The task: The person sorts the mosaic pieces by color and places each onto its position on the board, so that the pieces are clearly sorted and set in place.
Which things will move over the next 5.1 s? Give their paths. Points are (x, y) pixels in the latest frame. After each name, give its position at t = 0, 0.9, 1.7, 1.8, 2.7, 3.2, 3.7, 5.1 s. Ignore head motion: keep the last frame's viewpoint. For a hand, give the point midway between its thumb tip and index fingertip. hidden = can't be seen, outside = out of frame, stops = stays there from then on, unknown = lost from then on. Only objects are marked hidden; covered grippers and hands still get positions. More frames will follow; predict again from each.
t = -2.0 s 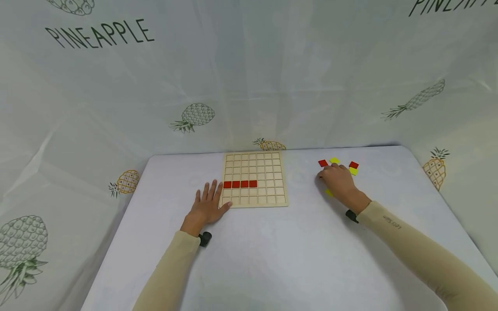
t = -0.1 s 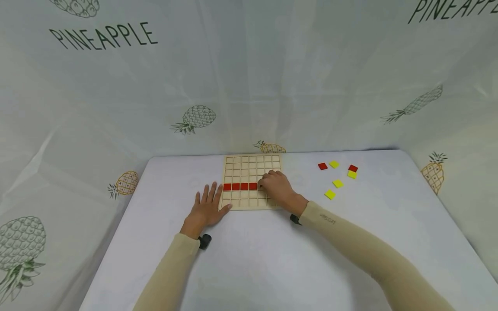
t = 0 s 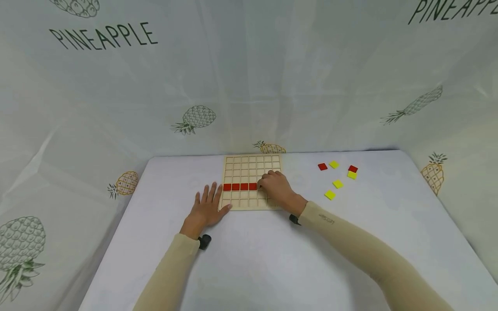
red square tile: (322, 167) (322, 167) (322, 167) (322, 167) (321, 168) (317, 172) (303, 177) (271, 186)
right hand: (261, 189) (263, 192) (295, 184) (304, 180) (323, 171) (320, 174) (306, 178) (273, 190)

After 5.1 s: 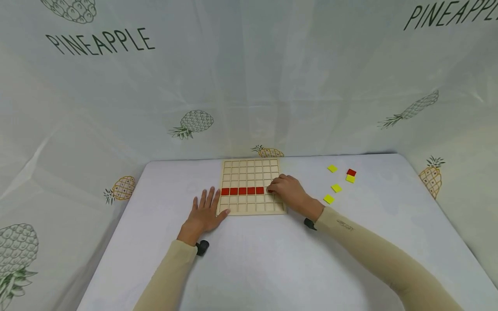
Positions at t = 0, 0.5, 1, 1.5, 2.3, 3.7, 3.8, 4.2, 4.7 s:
red square tile: (351, 172) (351, 172) (351, 172) (351, 172) (351, 172) (347, 172) (346, 172) (340, 172) (324, 174)
right hand: (272, 194) (269, 193) (270, 193) (269, 194) (313, 185) (353, 174) (352, 174) (346, 173) (329, 177)

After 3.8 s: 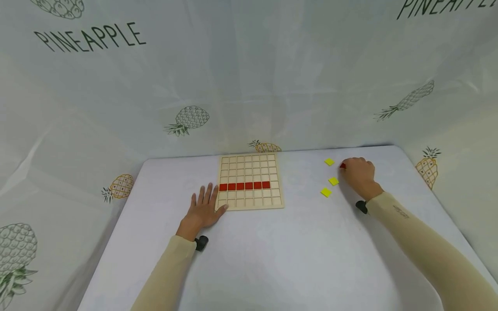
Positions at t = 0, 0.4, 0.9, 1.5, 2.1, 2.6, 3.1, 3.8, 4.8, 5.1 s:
red square tile: (343, 166) (337, 166) (321, 168) (293, 180) (277, 184) stops
right hand: (349, 167) (343, 167) (326, 171) (298, 182) (280, 185) (276, 185) (278, 187) (281, 188) (321, 195) (326, 196)

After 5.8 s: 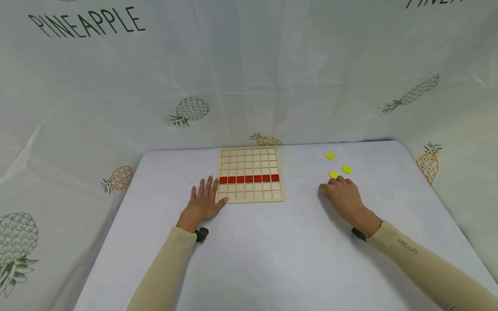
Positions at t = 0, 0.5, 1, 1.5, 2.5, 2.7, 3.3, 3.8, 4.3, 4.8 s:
yellow square tile: (322, 187) (308, 184) (281, 179) (257, 181) (225, 187) stops
right hand: (330, 193) (314, 188) (284, 184) (261, 186) (227, 187) (224, 189) (223, 191) (225, 198) (241, 193) (277, 187)

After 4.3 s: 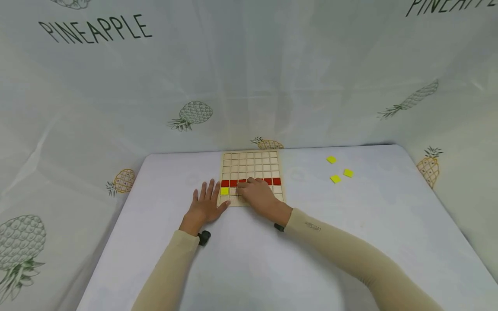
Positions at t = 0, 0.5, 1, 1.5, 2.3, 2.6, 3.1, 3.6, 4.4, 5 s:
yellow square tile: (335, 179) (335, 179) (335, 179) (335, 179) (334, 180) (334, 181) (315, 178) (289, 180) (252, 187) (236, 189)
right hand: (243, 196) (279, 190) (313, 183) (337, 180) (340, 184) (340, 184) (319, 181) (294, 183) (257, 190) (240, 192)

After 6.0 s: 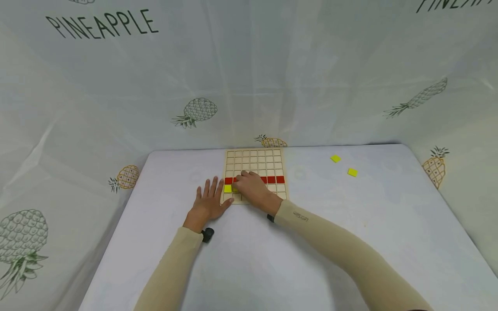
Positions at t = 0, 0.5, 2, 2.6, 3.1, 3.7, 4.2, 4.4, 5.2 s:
yellow square tile: (352, 172) (352, 172) (352, 172) (352, 172) (348, 173) (346, 173) (325, 173) (314, 174) (275, 180)
right hand: (238, 190) (242, 196) (332, 178) (357, 175) (354, 176) (351, 177) (328, 177) (318, 177) (280, 184)

